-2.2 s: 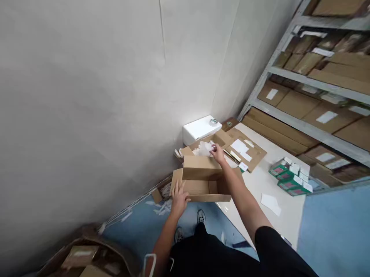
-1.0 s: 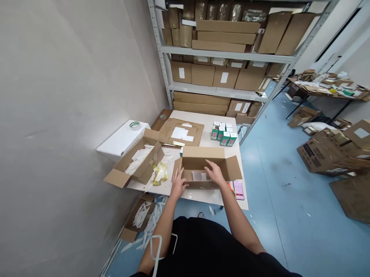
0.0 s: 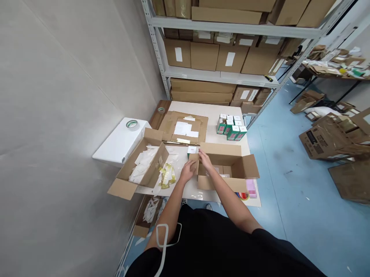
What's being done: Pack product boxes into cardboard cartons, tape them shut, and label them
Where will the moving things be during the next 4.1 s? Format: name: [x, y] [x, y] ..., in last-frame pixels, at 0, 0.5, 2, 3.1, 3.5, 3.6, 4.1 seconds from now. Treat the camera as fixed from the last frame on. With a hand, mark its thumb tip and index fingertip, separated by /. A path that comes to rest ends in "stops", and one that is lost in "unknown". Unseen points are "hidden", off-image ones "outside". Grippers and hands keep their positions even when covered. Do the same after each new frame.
brown cardboard shipping carton: [223, 168] [218, 169] [218, 169] [223, 170] [223, 169] [222, 170] [190, 183]
green and white product box: [192, 152] [191, 150] [206, 147] [219, 174] [217, 174] [216, 176] [191, 188]
left hand: [195, 167]/[196, 161] [190, 154]/[189, 147] [195, 149]/[193, 141] [211, 183]/[205, 170] [208, 183]/[206, 181] [207, 184]/[206, 183] [183, 201]/[184, 202]
right hand: [199, 152]/[197, 149] [193, 142]/[191, 145] [214, 149]/[221, 144] [233, 169]/[233, 161] [226, 171]/[225, 164] [226, 171]/[224, 164] [200, 176]/[197, 168]

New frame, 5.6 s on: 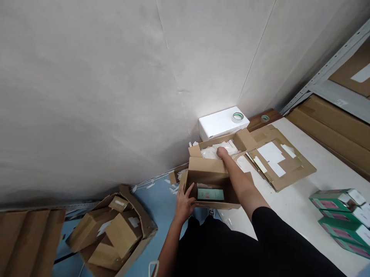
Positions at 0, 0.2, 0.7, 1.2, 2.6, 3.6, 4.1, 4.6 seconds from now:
brown cardboard shipping carton: [212, 185] [214, 186] [216, 186] [244, 215] [268, 219] [262, 213] [259, 208] [268, 218]
green and white product box: [210, 194] [211, 194] [214, 191] [233, 210] [248, 206] [248, 206] hidden hidden
small clear plastic packet: hidden [219, 146] [225, 175] [230, 202] [249, 202] [249, 202] hidden hidden
left hand: [196, 203]/[196, 203] [195, 202]/[195, 202] [197, 197]/[196, 198] [217, 211]/[216, 209] [241, 202]/[246, 184] [235, 196]/[242, 187] [240, 185]/[239, 171] [246, 200]/[246, 181]
right hand: [217, 146]/[215, 149] [220, 147]/[218, 146] [223, 186]/[223, 179] [259, 243]/[265, 232] [292, 269]/[307, 266] [282, 260]/[271, 241] [271, 250]/[285, 265] [283, 264]/[288, 264]

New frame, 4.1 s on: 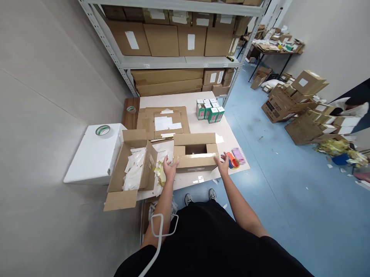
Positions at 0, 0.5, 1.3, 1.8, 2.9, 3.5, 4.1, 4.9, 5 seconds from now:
brown cardboard shipping carton: [195, 153] [203, 150] [204, 154] [204, 152] [203, 152] [204, 155] stops
orange and blue tape dispenser: [232, 160] [232, 160] [232, 160] [232, 160] [231, 158] [232, 141] [219, 146] [216, 147] [215, 146]
left hand: [177, 160]/[167, 156] [190, 160]/[177, 153] [190, 145]/[184, 140] [207, 154]/[201, 148] [210, 158]/[199, 149] [213, 158]/[201, 149] [210, 161]/[203, 150] [214, 138]/[210, 142] [211, 137]/[209, 142]
right hand: [216, 157]/[224, 152] [223, 153]/[224, 150] [221, 152]/[224, 147] [221, 152]/[218, 146] [226, 164]/[229, 160] [230, 146]/[230, 143] [219, 150]/[216, 148] [216, 152]/[214, 149] [215, 150]/[214, 148]

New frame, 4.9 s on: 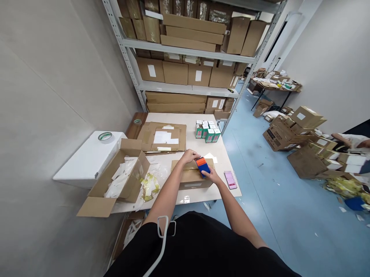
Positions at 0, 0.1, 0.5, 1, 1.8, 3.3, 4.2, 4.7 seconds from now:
brown cardboard shipping carton: [193, 174] [193, 174] [193, 174] [193, 174] [193, 174] [198, 173] [200, 171] [201, 170]
orange and blue tape dispenser: [203, 165] [202, 164] [200, 166] [195, 166] [193, 166] [199, 166] [211, 165] [228, 165]
left hand: [202, 156]/[198, 160] [199, 155]/[197, 159] [179, 155]/[180, 159] [165, 169]/[168, 172] [172, 174]/[167, 173] [182, 166]/[179, 166] unknown
right hand: [202, 171]/[202, 167] [202, 169]/[202, 167] [200, 166]/[205, 168] [192, 168]/[200, 168] [189, 167]/[197, 167] [196, 167]/[203, 164] [207, 166]/[214, 165] [225, 166]/[232, 166]

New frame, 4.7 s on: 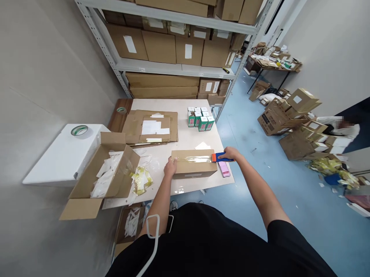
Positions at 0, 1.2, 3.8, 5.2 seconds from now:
orange and blue tape dispenser: [221, 157] [191, 157] [201, 156] [230, 160]
right hand: [218, 158]/[226, 158] [189, 157]/[197, 160] [198, 155]/[207, 155] [226, 158]/[236, 161]

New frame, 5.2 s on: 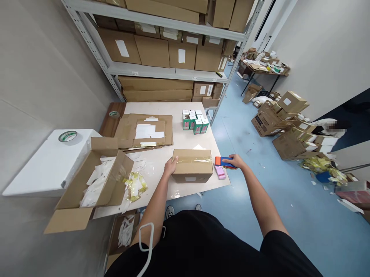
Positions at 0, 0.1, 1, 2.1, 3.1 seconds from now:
brown cardboard shipping carton: [193, 165] [189, 165] [167, 170] [186, 171] [185, 170]
orange and blue tape dispenser: [225, 162] [220, 161] [163, 160] [172, 168] [201, 164]
left hand: [177, 157]/[177, 157] [173, 157]/[174, 158] [151, 155]/[150, 152] [164, 165]/[165, 165] [164, 164]/[165, 165]
right hand: [221, 160]/[231, 162] [217, 160]/[227, 162] [159, 159]/[170, 161] [168, 168]/[178, 162] [199, 164]/[208, 164]

